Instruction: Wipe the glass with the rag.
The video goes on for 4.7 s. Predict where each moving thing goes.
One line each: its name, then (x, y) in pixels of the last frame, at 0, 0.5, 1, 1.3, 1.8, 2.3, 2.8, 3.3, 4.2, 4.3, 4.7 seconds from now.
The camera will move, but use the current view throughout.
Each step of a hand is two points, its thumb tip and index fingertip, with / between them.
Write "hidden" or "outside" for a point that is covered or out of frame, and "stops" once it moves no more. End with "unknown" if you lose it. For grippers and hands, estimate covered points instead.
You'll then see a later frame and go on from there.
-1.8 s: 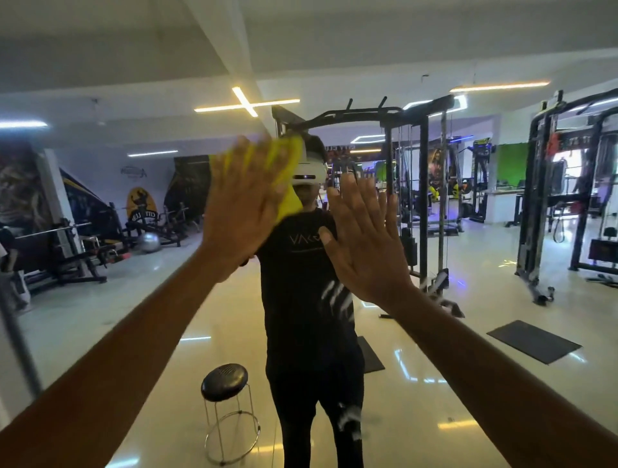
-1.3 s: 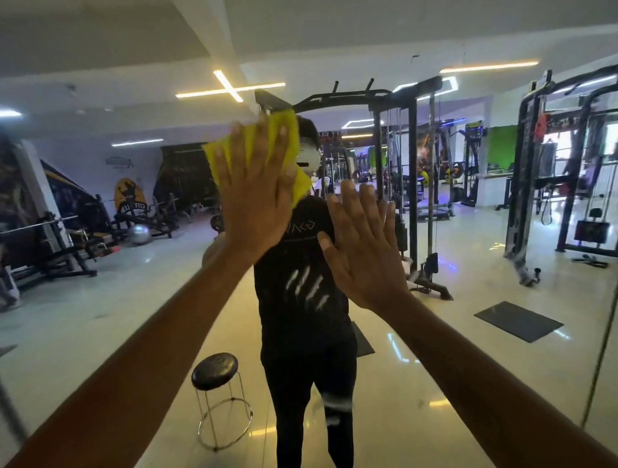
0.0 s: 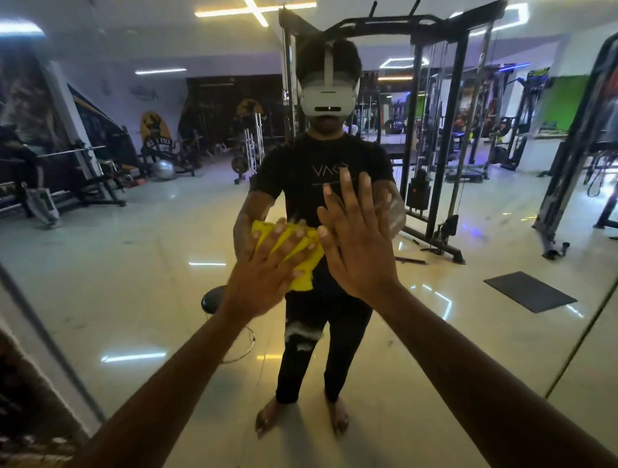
yellow rag: (286, 251) (243, 210) (254, 226) (233, 208) (224, 202) (259, 226) (270, 197) (269, 92) (345, 100) (343, 73) (386, 45)
left hand: (297, 267)/(308, 237) (261, 218)/(251, 183) (271, 234)/(255, 202) (250, 219)/(235, 186) (243, 212)/(225, 181) (283, 246)/(283, 211) (290, 208)/(291, 169) (291, 94)/(273, 41) (365, 117)/(381, 69) (365, 85)/(381, 29) (412, 51)/outside
right hand: (328, 223)/(336, 185) (330, 225)/(338, 190) (331, 226)/(339, 190) (325, 234)/(334, 199) (311, 233)/(325, 197) (310, 234)/(324, 197) (329, 221)/(337, 184) (360, 164)/(374, 116) (388, 153)/(416, 103) (400, 151)/(427, 100) (423, 152)/(446, 100)

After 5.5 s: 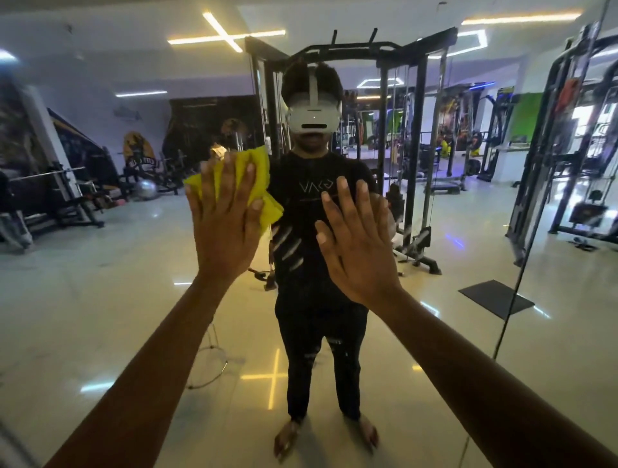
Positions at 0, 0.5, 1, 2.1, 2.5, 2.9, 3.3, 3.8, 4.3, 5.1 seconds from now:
yellow rag: (234, 190) (282, 266) (297, 302) (282, 241) (288, 222) (291, 198) (292, 183) (275, 109) (330, 92) (374, 121)
left hand: (255, 197)/(241, 158) (300, 281)/(301, 247) (296, 320)/(313, 296) (299, 258)/(307, 224) (300, 236)/(311, 202) (303, 208)/(314, 171) (305, 192)/(314, 152) (295, 117)/(286, 69) (358, 103)/(363, 53) (398, 134)/(402, 84)
right hand: (328, 231)/(334, 193) (332, 245)/(336, 210) (330, 248)/(335, 213) (332, 226)/(342, 189) (339, 206)/(349, 167) (341, 208)/(350, 169) (343, 209)/(358, 168) (353, 188)/(365, 153) (381, 147)/(403, 99) (443, 147)/(462, 97)

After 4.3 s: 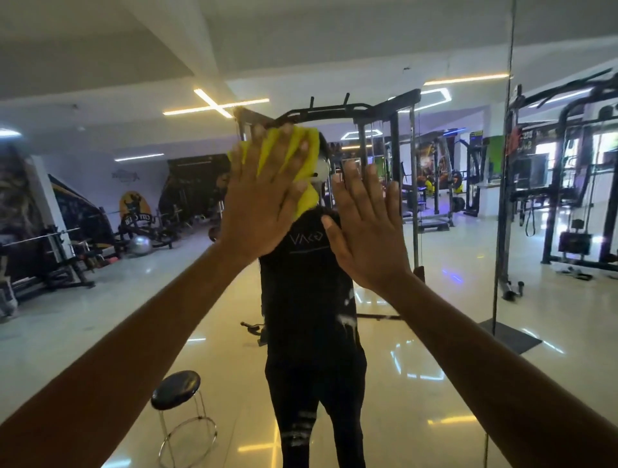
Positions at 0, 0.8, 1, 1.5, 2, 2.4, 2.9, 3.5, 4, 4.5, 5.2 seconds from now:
yellow rag: (276, 171) (320, 193) (334, 203) (322, 181) (344, 271) (369, 303) (386, 335) (329, 319) (360, 355) (367, 295) (409, 339)
left hand: (302, 179)/(302, 137) (344, 203)/(342, 160) (350, 215)/(357, 175) (344, 187)/(338, 148) (366, 285)/(360, 250) (389, 316)/(387, 281) (386, 349)/(402, 322) (345, 326)/(325, 298) (368, 373)/(381, 343) (376, 306)/(387, 273) (417, 360)/(437, 327)
right hand: (331, 214)/(346, 171) (390, 211)/(399, 167) (392, 225)/(401, 181) (392, 225)/(401, 184) (411, 284)/(418, 245) (426, 297)/(426, 261) (428, 297)/(426, 262) (396, 314)/(394, 278) (407, 301)/(410, 267) (430, 294)/(433, 261) (448, 305)/(450, 271)

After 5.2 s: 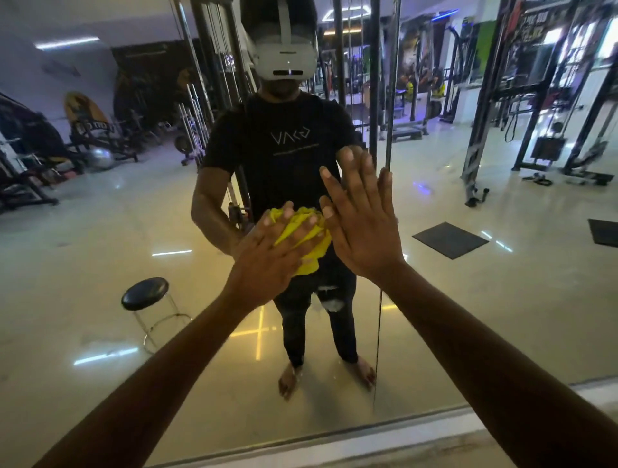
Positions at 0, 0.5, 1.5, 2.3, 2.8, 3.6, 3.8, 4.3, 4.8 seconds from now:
yellow rag: (295, 239) (250, 234) (329, 232) (428, 185) (423, 144) (448, 141) (462, 220) (419, 194) (407, 148)
left hand: (306, 259)/(321, 226) (262, 245)/(253, 211) (340, 250)/(350, 216) (438, 204)/(451, 166) (443, 152)/(440, 110) (463, 145)/(457, 107) (468, 238)/(489, 203) (432, 201)/(426, 167) (424, 151)/(399, 119)
right hand: (333, 204)/(338, 165) (324, 227)/(327, 190) (383, 198)/(400, 157) (478, 167)/(492, 125) (488, 169)/(502, 129) (510, 166)/(524, 126) (516, 163)/(526, 125) (502, 170)/(514, 129) (485, 166)/(495, 127)

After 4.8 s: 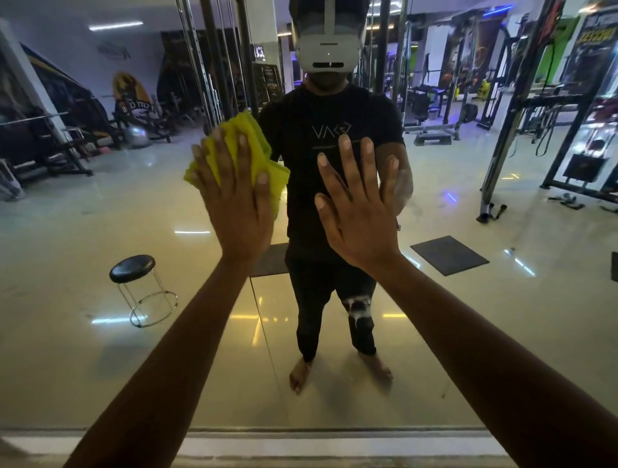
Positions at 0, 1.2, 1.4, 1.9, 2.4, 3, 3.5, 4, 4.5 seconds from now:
yellow rag: (238, 165) (288, 110) (315, 126) (340, 58) (417, 156) (432, 172) (412, 192) (415, 254) (396, 193)
left hand: (255, 170)/(229, 135) (318, 120)/(305, 70) (340, 141)/(347, 89) (365, 60)/outside (439, 171)/(445, 127) (441, 181)/(457, 144) (430, 201)/(423, 163) (418, 276)/(446, 246) (408, 209)/(419, 170)
right hand: (328, 191)/(336, 151) (381, 123)/(408, 68) (402, 129)/(423, 73) (452, 125)/(479, 68) (494, 161)/(513, 111) (517, 191)/(529, 150) (510, 188)/(527, 149) (472, 197)/(481, 157) (467, 197)/(476, 159)

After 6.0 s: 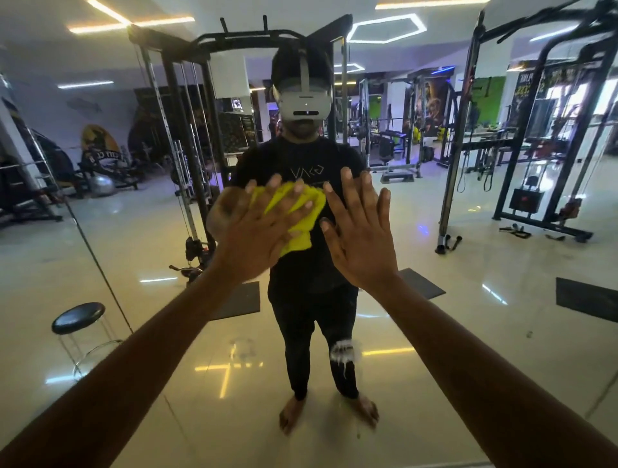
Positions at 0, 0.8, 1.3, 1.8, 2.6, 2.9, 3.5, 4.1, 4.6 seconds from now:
yellow rag: (286, 216) (319, 196) (327, 189) (364, 229) (401, 243) (375, 223) (367, 293) (330, 242) (393, 237)
left hand: (296, 230)/(307, 195) (325, 210)/(341, 176) (344, 199)/(345, 161) (380, 235)/(372, 201) (418, 254)/(418, 222) (388, 229)/(378, 198) (379, 309)/(389, 281) (343, 248)/(328, 221) (408, 254)/(414, 221)
right hand: (330, 218)/(337, 181) (367, 175)/(376, 133) (405, 219)/(413, 181) (432, 242)/(439, 208) (452, 237)/(456, 205) (446, 237)/(457, 205) (404, 258)/(408, 227) (396, 256)/(408, 226) (435, 229)/(447, 196)

